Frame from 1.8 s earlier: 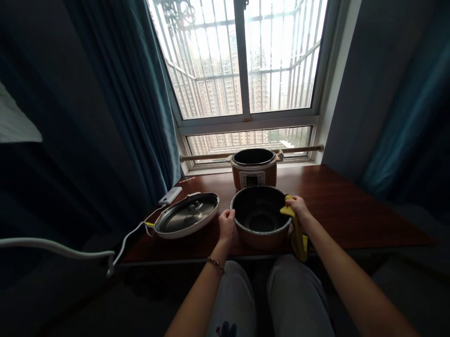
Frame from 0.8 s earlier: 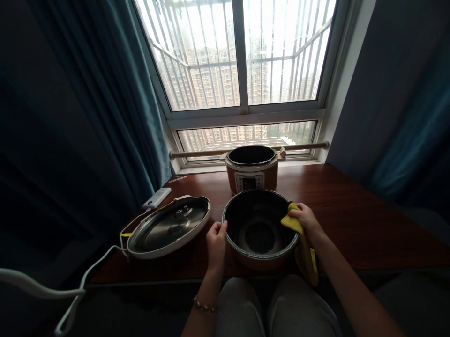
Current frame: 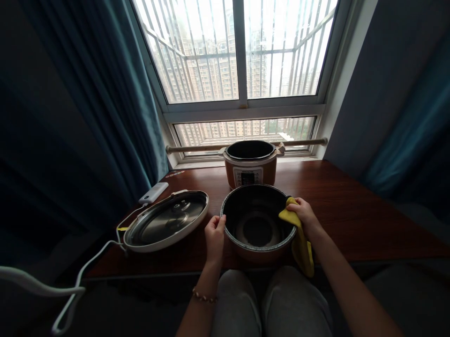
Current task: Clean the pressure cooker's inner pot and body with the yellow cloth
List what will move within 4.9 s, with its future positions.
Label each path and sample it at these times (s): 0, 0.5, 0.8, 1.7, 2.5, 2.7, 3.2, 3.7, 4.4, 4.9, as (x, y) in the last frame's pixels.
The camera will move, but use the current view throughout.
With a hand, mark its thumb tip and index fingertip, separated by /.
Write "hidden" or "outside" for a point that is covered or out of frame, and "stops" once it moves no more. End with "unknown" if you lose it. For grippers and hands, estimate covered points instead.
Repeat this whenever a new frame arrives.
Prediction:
yellow cloth: (298, 234) (297, 234) (298, 233) (263, 199) (286, 215) (288, 218) (286, 237) (283, 244) (286, 242) (273, 211)
right hand: (287, 207)/(291, 203) (287, 208)/(290, 203) (287, 202)/(290, 202) (266, 192)/(259, 191) (290, 206)/(287, 202) (287, 204)/(286, 206) (278, 222)/(288, 234) (249, 251)/(259, 255) (267, 233)/(285, 237) (274, 217)/(278, 215)

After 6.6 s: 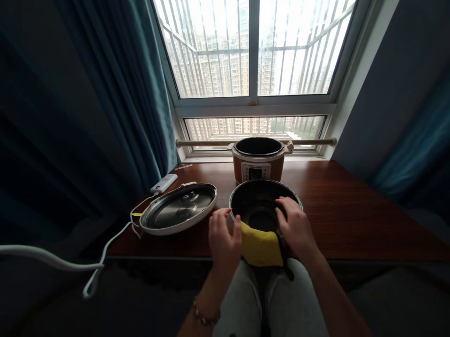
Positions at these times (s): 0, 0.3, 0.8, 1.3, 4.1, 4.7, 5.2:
yellow cloth: (260, 246) (245, 240) (238, 200) (258, 189) (238, 227) (250, 238) (239, 214)
left hand: (240, 218)/(237, 213) (289, 243)/(288, 231) (243, 212)/(242, 215) (250, 189)/(249, 184) (254, 230)/(256, 236) (273, 233)/(268, 240) unknown
right hand: (277, 210)/(276, 201) (298, 210)/(304, 204) (299, 213)/(297, 208) (299, 213)/(298, 206) (303, 214)/(304, 206) stops

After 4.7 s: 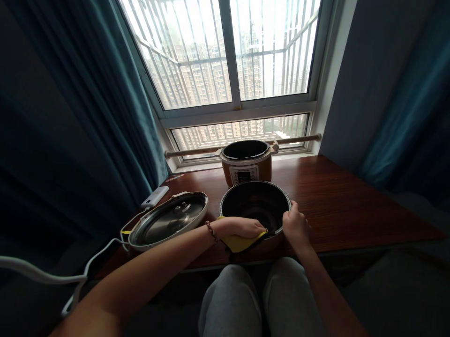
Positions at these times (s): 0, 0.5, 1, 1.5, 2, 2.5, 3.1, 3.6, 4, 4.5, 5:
yellow cloth: (240, 242) (229, 219) (221, 203) (238, 246) (238, 246) (236, 244) (252, 201) (262, 236) (258, 199) (254, 197) (269, 233)
right hand: (290, 212)/(291, 204) (290, 212)/(291, 203) (288, 211)/(289, 203) (288, 211)/(289, 203) (283, 206)/(291, 196) (224, 239)/(234, 241) (250, 197)/(248, 198) (264, 237)/(268, 238) (260, 207)/(259, 208) (263, 204)/(261, 210) (252, 238)/(258, 237)

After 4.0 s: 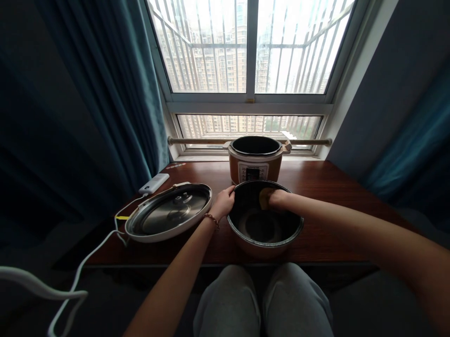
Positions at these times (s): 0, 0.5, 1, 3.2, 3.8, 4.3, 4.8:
yellow cloth: (266, 198) (261, 196) (275, 236) hidden (241, 231) (262, 236) (262, 236)
right hand: (268, 207)/(267, 209) (270, 205)/(269, 210) (258, 239)/(265, 239) (293, 203)/(290, 200) (293, 203)/(290, 200) (293, 203)/(290, 201) (286, 198)/(295, 188)

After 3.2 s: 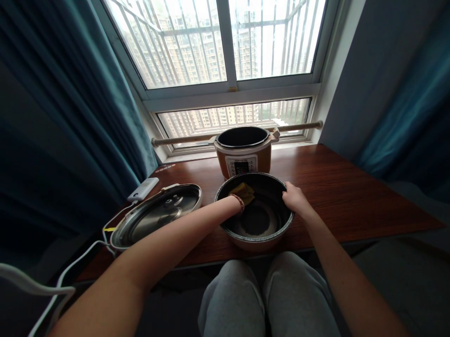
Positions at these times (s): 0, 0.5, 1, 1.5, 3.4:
yellow cloth: hidden (233, 228) (255, 230) (255, 230) (270, 221)
right hand: (285, 193)/(282, 190) (284, 193)/(281, 190) (284, 193)/(282, 190) (276, 189)/(286, 177) (264, 225)/(265, 219)

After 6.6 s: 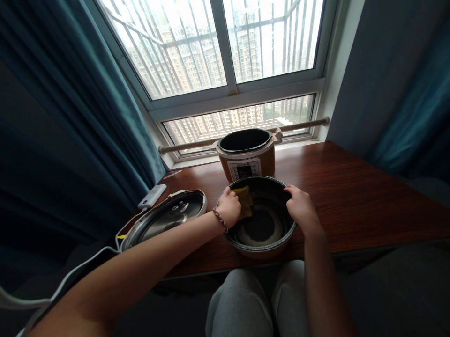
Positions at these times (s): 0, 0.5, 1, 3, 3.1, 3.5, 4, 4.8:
yellow cloth: (243, 201) (234, 199) hidden hidden (255, 190) (270, 183) (282, 218) (251, 249)
left hand: (238, 210)/(239, 219) (230, 212)/(225, 218) (259, 241)/(260, 243) (224, 209)/(222, 199) (224, 209)/(223, 198) (223, 209)/(223, 200) (223, 209)/(223, 202) (254, 250)/(254, 226)

